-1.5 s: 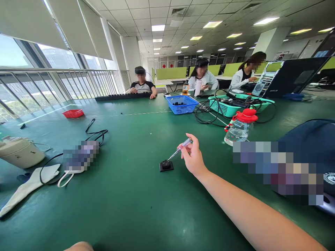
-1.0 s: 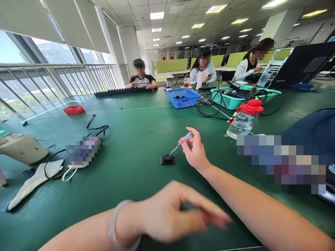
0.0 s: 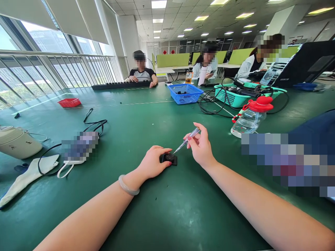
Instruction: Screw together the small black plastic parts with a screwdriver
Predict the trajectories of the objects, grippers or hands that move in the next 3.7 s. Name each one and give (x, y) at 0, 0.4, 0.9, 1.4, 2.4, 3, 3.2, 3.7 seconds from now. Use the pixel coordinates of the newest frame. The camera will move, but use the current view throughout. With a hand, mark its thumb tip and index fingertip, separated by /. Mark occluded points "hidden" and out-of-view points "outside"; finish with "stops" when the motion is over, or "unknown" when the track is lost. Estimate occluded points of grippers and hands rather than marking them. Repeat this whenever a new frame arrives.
clear-handled screwdriver: (186, 141) (185, 141) (185, 141) (186, 140) (186, 141) (179, 151) (176, 157) (178, 158)
right hand: (187, 136)/(192, 125) (185, 136)/(191, 124) (185, 135)/(191, 126) (185, 137)/(192, 124) (184, 137)/(190, 126) (183, 150)/(174, 152) (179, 154)/(172, 156) (180, 166)/(176, 166)

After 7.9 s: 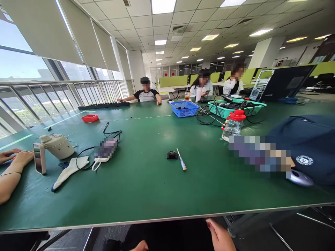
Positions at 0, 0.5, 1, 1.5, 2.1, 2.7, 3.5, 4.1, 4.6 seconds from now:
clear-handled screwdriver: (182, 160) (182, 160) (182, 160) (180, 159) (181, 158) (182, 159) (184, 158) (181, 152) (178, 151)

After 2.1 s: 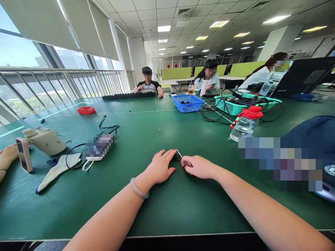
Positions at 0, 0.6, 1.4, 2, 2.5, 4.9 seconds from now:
clear-handled screwdriver: (183, 160) (184, 161) (186, 160) (183, 153) (180, 152) (186, 148)
left hand: (174, 169)/(176, 151) (173, 169)/(162, 147) (173, 170)/(163, 151) (173, 170)/(162, 152) (172, 164)/(162, 149) unknown
right hand: (187, 168)/(183, 168) (185, 169)/(184, 169) (186, 167)/(185, 168) (184, 161)/(183, 161) (183, 153)/(178, 155) (187, 151)/(185, 147)

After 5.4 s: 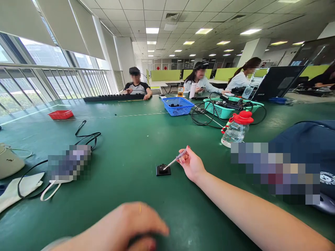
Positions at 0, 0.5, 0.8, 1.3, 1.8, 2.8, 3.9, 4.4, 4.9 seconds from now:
clear-handled screwdriver: (176, 159) (181, 156) (180, 157) (184, 156) (182, 157) (182, 155) stops
left hand: (149, 242)/(159, 233) (167, 180)/(167, 157) (164, 177)/(168, 165) (163, 175)/(167, 165) (162, 174)/(167, 165) (162, 172)/(167, 163) (166, 177)/(170, 168) stops
right hand: (186, 143)/(182, 152) (187, 140)/(186, 152) (181, 147)/(186, 154) (184, 148)/(187, 152) (182, 154)/(186, 153) (183, 149)/(183, 155) (185, 151)/(190, 135) (185, 152)/(191, 135) (183, 149)/(189, 134)

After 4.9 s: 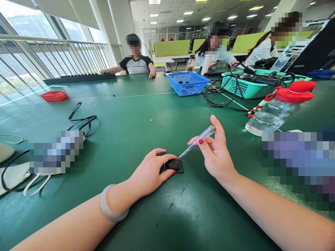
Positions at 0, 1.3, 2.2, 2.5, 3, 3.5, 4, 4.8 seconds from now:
right hand: (199, 138)/(207, 116) (192, 138)/(201, 122) (200, 137)/(206, 126) (199, 137)/(204, 122) (192, 138)/(199, 128) (200, 138)/(205, 126) (198, 136)/(205, 123) (198, 135)/(203, 125)

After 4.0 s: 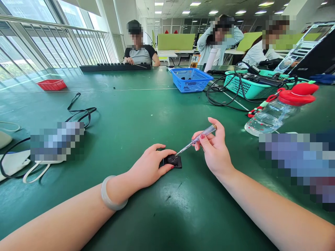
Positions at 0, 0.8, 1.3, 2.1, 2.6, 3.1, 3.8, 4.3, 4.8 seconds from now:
clear-handled screwdriver: (196, 140) (195, 141) (190, 144) (195, 143) (197, 142) (198, 143) (199, 158) (184, 188) (182, 195)
right hand: (199, 133)/(207, 120) (199, 132)/(204, 123) (194, 136)/(198, 124) (200, 133)/(203, 124) (203, 134)/(205, 124) (204, 135)/(205, 126) (199, 162)/(203, 145) (188, 197)/(179, 202) (181, 217)/(176, 213)

